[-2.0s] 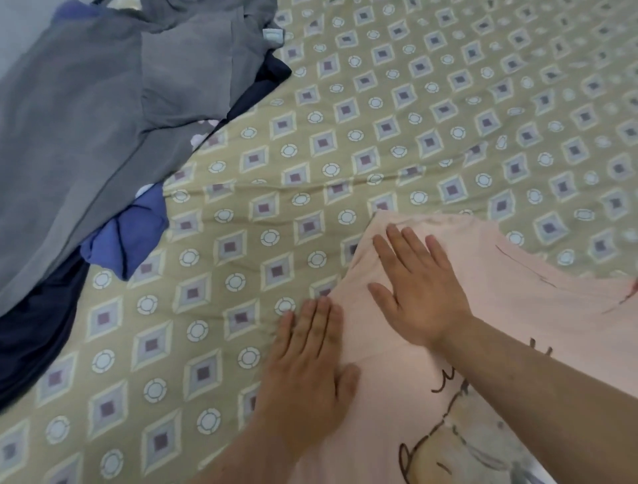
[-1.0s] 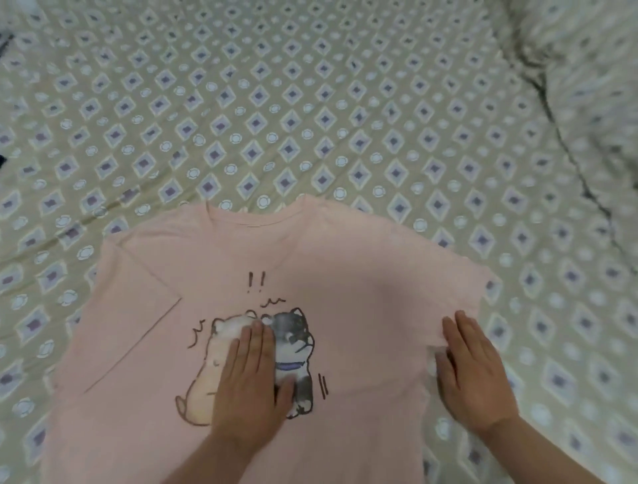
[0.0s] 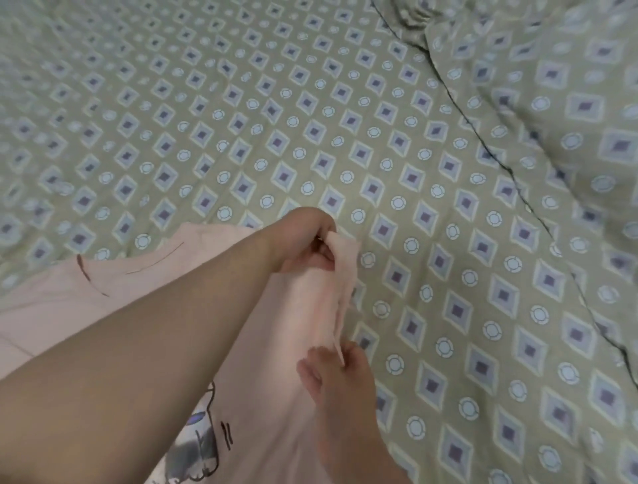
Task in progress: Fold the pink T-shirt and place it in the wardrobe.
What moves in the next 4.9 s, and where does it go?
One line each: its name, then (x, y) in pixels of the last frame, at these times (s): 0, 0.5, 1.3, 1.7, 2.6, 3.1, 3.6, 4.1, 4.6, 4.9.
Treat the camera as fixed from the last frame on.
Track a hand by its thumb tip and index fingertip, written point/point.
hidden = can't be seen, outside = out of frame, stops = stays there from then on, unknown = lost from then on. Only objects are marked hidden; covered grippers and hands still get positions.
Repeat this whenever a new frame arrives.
pink T-shirt with dog print: (224, 424) (182, 452) (196, 447) (196, 447) (196, 447) (170, 466) (182, 446) (185, 453) outside outside
left hand: (324, 243)/(332, 240) (253, 271)/(243, 277) (149, 372)/(150, 338) (9, 398)/(17, 366) outside outside outside outside outside outside
right hand: (317, 350)/(319, 352) (276, 434)/(275, 405) (218, 351)/(217, 317) (194, 344)/(192, 324) (233, 435)/(252, 381) outside outside outside outside outside

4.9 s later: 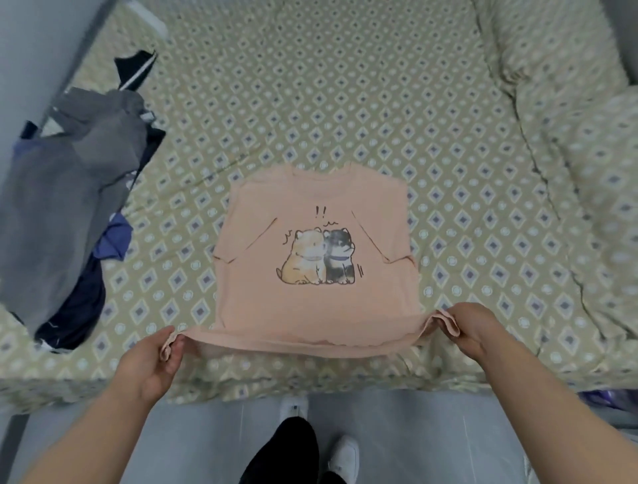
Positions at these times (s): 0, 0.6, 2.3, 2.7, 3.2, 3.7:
pink T-shirt with dog print: (317, 274) (316, 271) (306, 219) (316, 217) stops
left hand: (171, 329)/(177, 324) (225, 248)/(224, 254) (229, 244)/(225, 257) (229, 253)/(232, 253) (237, 269)/(235, 265) (227, 260)/(232, 266)
right hand: (446, 302)/(434, 305) (404, 250)/(401, 244) (402, 238)/(406, 248) (403, 253)/(404, 259) (400, 256)/(403, 262) (412, 260)/(409, 269)

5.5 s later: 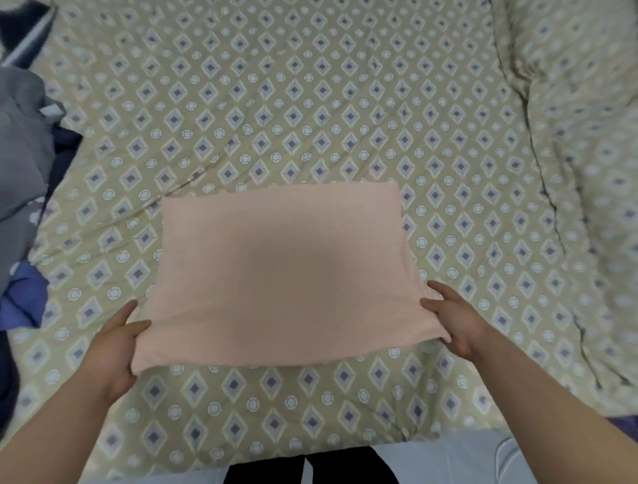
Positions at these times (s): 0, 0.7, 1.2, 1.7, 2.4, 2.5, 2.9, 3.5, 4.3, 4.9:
pink T-shirt with dog print: (287, 274) (285, 319) (285, 296) (287, 297) (300, 306) (284, 247) (288, 297) (237, 283) (234, 295) (236, 295)
right hand: (422, 300)/(422, 287) (460, 284)/(434, 256) (392, 210)/(387, 210) (384, 252)/(395, 247) (372, 286)/(369, 272) (358, 291)/(353, 277) (329, 297)/(332, 302) (204, 302)/(204, 290) (278, 329)/(263, 325) (268, 319)/(264, 315)

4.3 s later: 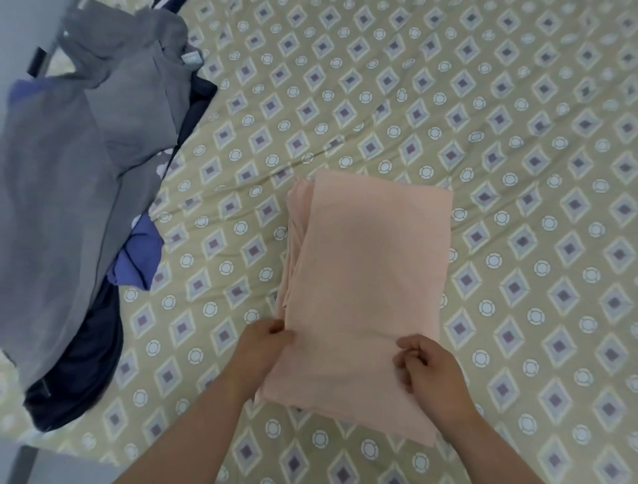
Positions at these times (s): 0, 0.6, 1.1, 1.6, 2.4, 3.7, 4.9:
pink T-shirt with dog print: (361, 299) (362, 301) (357, 302) (355, 298) (354, 289) (358, 371) (357, 351)
left hand: (292, 336)/(292, 339) (333, 211)/(322, 195) (311, 224)/(312, 230) (283, 303)/(285, 305) (293, 356)/(289, 354) (269, 338)/(273, 358) (330, 351)/(307, 307)
right hand: (414, 358)/(396, 348) (401, 341)/(398, 335) (399, 337)/(398, 342) (418, 339)/(412, 340) (401, 384)/(399, 378) (444, 332)/(453, 362) (391, 348)/(406, 309)

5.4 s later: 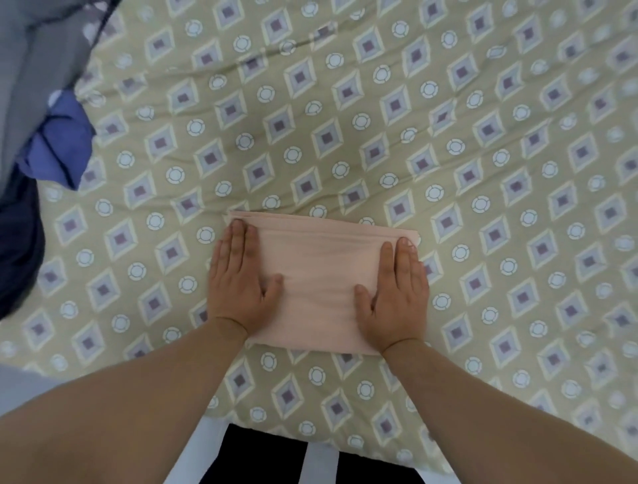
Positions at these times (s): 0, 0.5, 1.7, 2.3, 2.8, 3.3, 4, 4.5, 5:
pink T-shirt with dog print: (319, 283) (319, 283) (317, 323) outside hidden hidden hidden hidden hidden
left hand: (277, 271)/(246, 225) (277, 273)/(249, 224) (262, 348)/(245, 334) outside unknown
right hand: (363, 280)/(392, 245) (360, 281)/(392, 245) (372, 371)/(375, 361) outside unknown

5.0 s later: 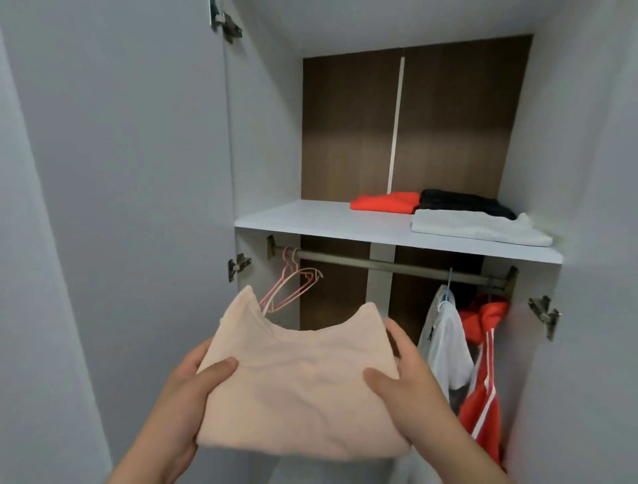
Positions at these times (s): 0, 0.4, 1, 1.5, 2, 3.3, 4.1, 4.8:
pink T-shirt with dog print: (302, 387) (321, 255) (346, 221) (359, 218) (369, 215) (374, 219) (377, 219) (378, 213)
left hand: (236, 366)/(239, 341) (268, 227)/(274, 214) (314, 201)/(308, 194) (351, 217)/(347, 210) (360, 214)/(355, 209) (361, 205)/(351, 201) (369, 213)/(364, 207) (372, 203)/(376, 195)
right hand: (365, 370)/(371, 324) (377, 245)/(383, 215) (392, 212)/(398, 209) (369, 215)/(385, 226) (378, 214)/(397, 218) (385, 211)/(396, 210) (384, 214)/(397, 211) (425, 202)/(428, 202)

